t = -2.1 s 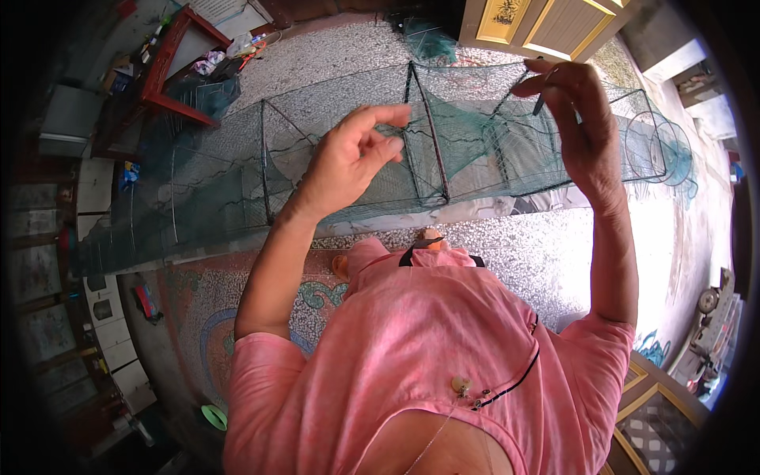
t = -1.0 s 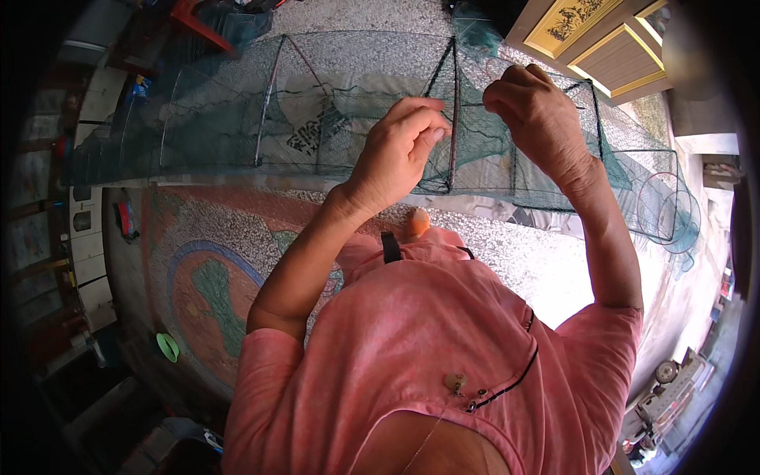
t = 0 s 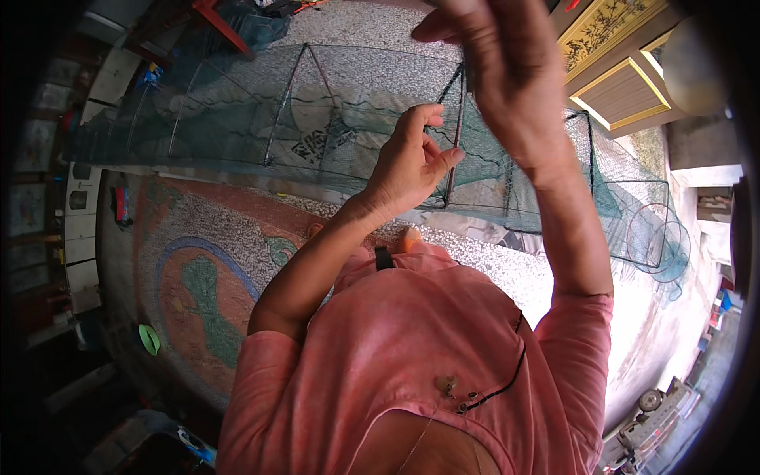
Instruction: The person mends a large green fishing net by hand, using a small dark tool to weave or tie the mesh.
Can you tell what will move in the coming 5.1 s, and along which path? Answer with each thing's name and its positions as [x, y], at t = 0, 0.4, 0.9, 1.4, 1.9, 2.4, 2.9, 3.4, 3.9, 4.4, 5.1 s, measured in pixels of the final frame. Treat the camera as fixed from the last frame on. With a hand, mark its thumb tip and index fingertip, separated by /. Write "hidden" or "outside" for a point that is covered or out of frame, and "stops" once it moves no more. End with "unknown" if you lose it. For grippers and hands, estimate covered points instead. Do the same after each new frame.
netting needle with dark twine: [531, 115] [652, 118] [487, 139] [463, 137] hidden hidden hidden [452, 143] hidden hidden [531, 157]
long green fishing net trap: [374, 128] [380, 132] [378, 131] [374, 131] [375, 130] [377, 135] [376, 135] [371, 130] [343, 145] [339, 146] [391, 137]
left hand: [458, 155]/[439, 111] [468, 156]/[478, 116] [441, 163]/[446, 160] [441, 156]/[445, 151] [450, 160]/[440, 127] [457, 163]/[468, 152] [439, 167]/[443, 165] [436, 171]/[437, 170] [458, 168]/[447, 133] [441, 163]/[446, 162] [431, 185]/[439, 188]

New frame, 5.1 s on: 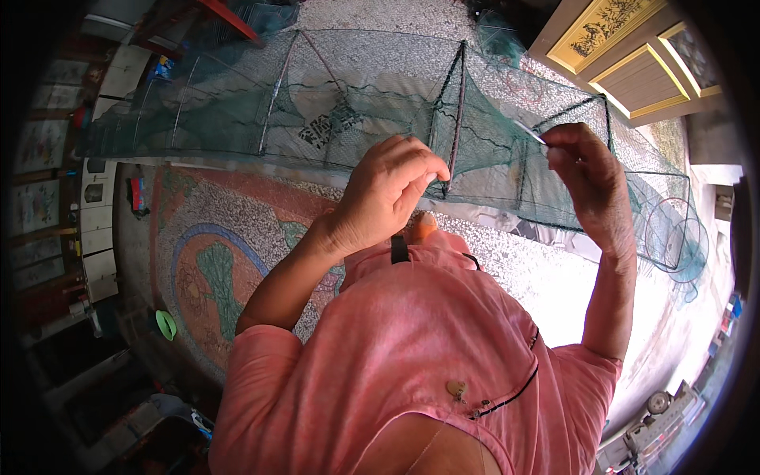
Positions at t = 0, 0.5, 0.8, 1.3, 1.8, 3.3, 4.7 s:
netting needle with dark twine: [540, 140] [492, 145] [459, 132] [497, 122] [587, 105] [458, 228] [510, 159]
long green fishing net trap: [386, 119] [382, 116] [379, 115] [355, 121] [378, 123] stops
left hand: [431, 169]/[439, 173] [429, 168]/[439, 168] [438, 160]/[445, 162] [450, 161]/[449, 147] [463, 152]/[478, 129] [438, 229]/[436, 225] [431, 192]/[439, 191]
right hand: [552, 157]/[546, 144] [505, 151]/[501, 146] [464, 116]/[468, 110] [416, 111]/[414, 102] [567, 122]/[566, 103] [484, 232]/[485, 212] [523, 171]/[513, 161]

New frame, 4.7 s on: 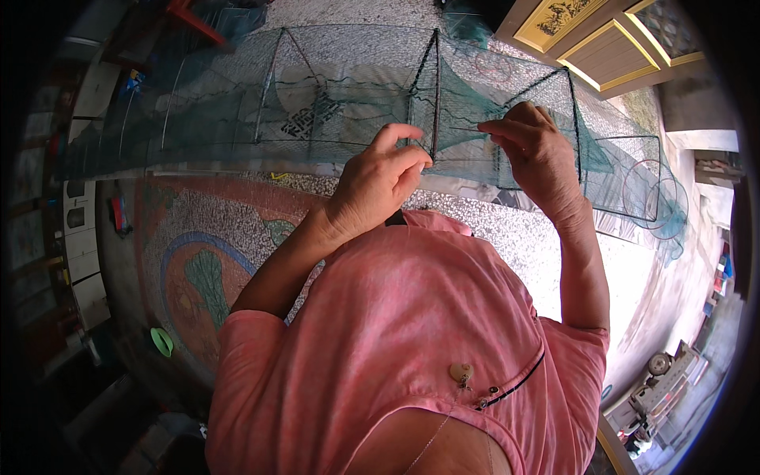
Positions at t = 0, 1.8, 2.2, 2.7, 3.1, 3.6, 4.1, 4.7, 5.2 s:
netting needle with dark twine: [484, 128] [682, 193] [491, 118] [475, 136] [479, 146] [494, 179] [471, 153] [460, 141] hidden
left hand: [416, 164]/[423, 162] [440, 143]/[453, 120] [413, 157]/[420, 156] [410, 154]/[416, 157] [406, 153]/[410, 155] [425, 149]/[412, 114] [428, 159]/[438, 157] [404, 157]/[413, 158] [410, 162]/[414, 156]

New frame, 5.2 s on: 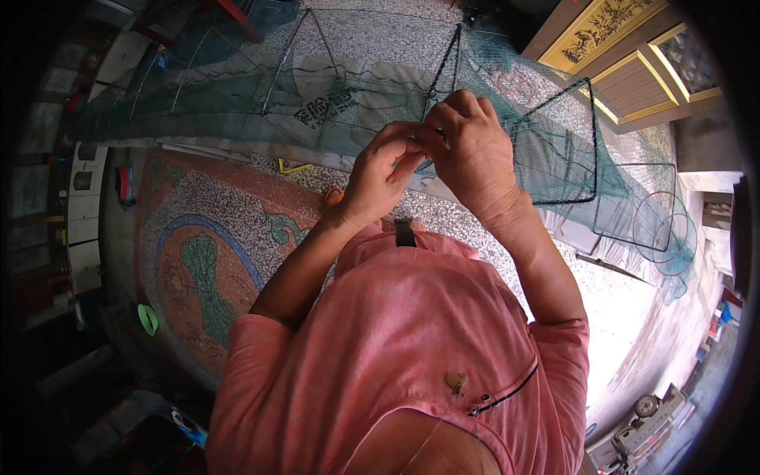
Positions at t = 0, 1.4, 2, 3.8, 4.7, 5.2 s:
netting needle with dark twine: hidden [479, 143] hidden hidden [612, 154] [672, 89]
left hand: [420, 155]/[425, 149] [418, 147]/[430, 146] [419, 157]/[424, 147] [429, 186]/[431, 179] [378, 169]/[382, 164] [388, 163]/[396, 176]
right hand: [427, 135]/[435, 121] [484, 145]/[482, 143] [424, 139]/[430, 133] [425, 163]/[412, 152] [676, 127]/[669, 104] unknown

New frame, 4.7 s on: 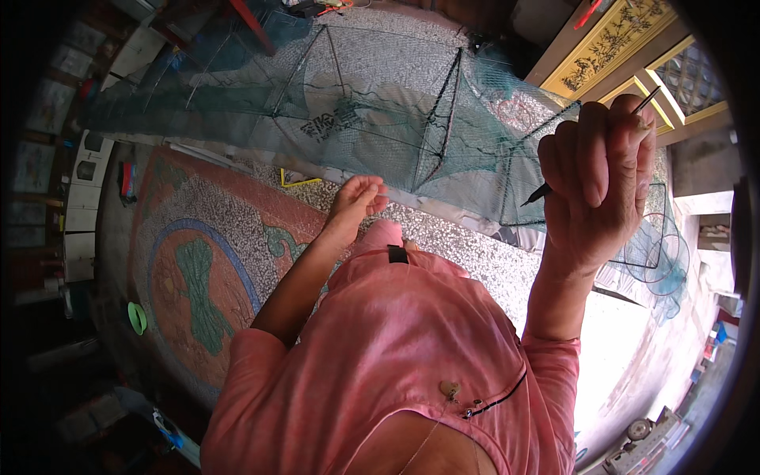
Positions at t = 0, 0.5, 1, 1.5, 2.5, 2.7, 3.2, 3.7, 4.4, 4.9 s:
netting needle with dark twine: [582, 154] [635, 91] [512, 18] [527, 12] [474, 79] [460, 75] [471, 47] [484, 14] [528, 64] [480, 81]
long green fishing net trap: [382, 116] [384, 115] [371, 122] [395, 122] [402, 134] [404, 134] [397, 133] [406, 126] stops
left hand: [377, 185]/[381, 181] [387, 180]/[393, 193] [373, 189]/[384, 206] [450, 69]/[451, 51] [448, 82]/[451, 84] [448, 83]/[452, 84] [448, 84]/[443, 70] [457, 68]/[462, 61] [451, 71]/[454, 75] [447, 77]/[452, 80]

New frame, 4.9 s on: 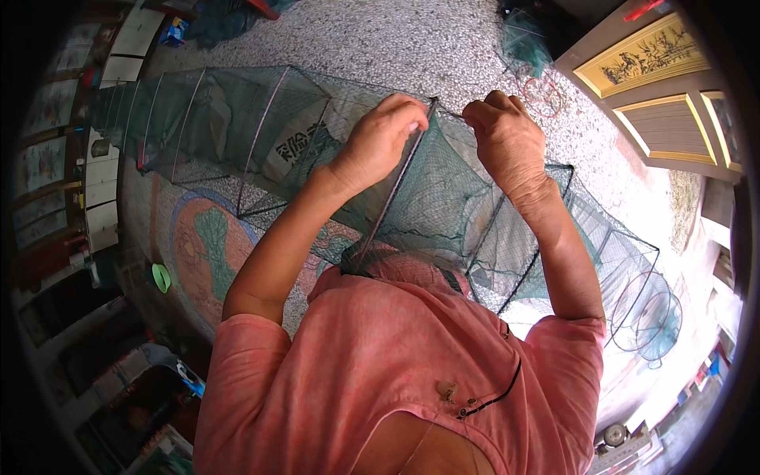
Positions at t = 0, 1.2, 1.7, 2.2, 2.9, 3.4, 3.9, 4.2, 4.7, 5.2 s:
netting needle with dark twine: [467, 118] hidden hidden [455, 104] [455, 165] [463, 150] [456, 184] [499, 175] [527, 146] [560, 80]
long green fishing net trap: [370, 172] [367, 170] [369, 172] [362, 176] [353, 178] [353, 178] [353, 178] [355, 175] stops
left hand: [415, 121]/[422, 124] [417, 125]/[417, 114] [430, 126]/[439, 96] [422, 113]/[433, 110] [416, 165]/[425, 165] [420, 153]/[438, 155] [431, 173]/[429, 176] [429, 129]/[427, 135] [427, 128]/[428, 133] [411, 133]/[419, 133]
right hand: [477, 121]/[471, 118] [389, 88]/[392, 74] [427, 26]/[435, 23] [462, 108]/[465, 100] [468, 183]/[483, 158] [496, 158]/[509, 138] [475, 202]/[470, 189] [514, 187]/[505, 178] [554, 161]/[525, 168] [565, 112]/[560, 88]

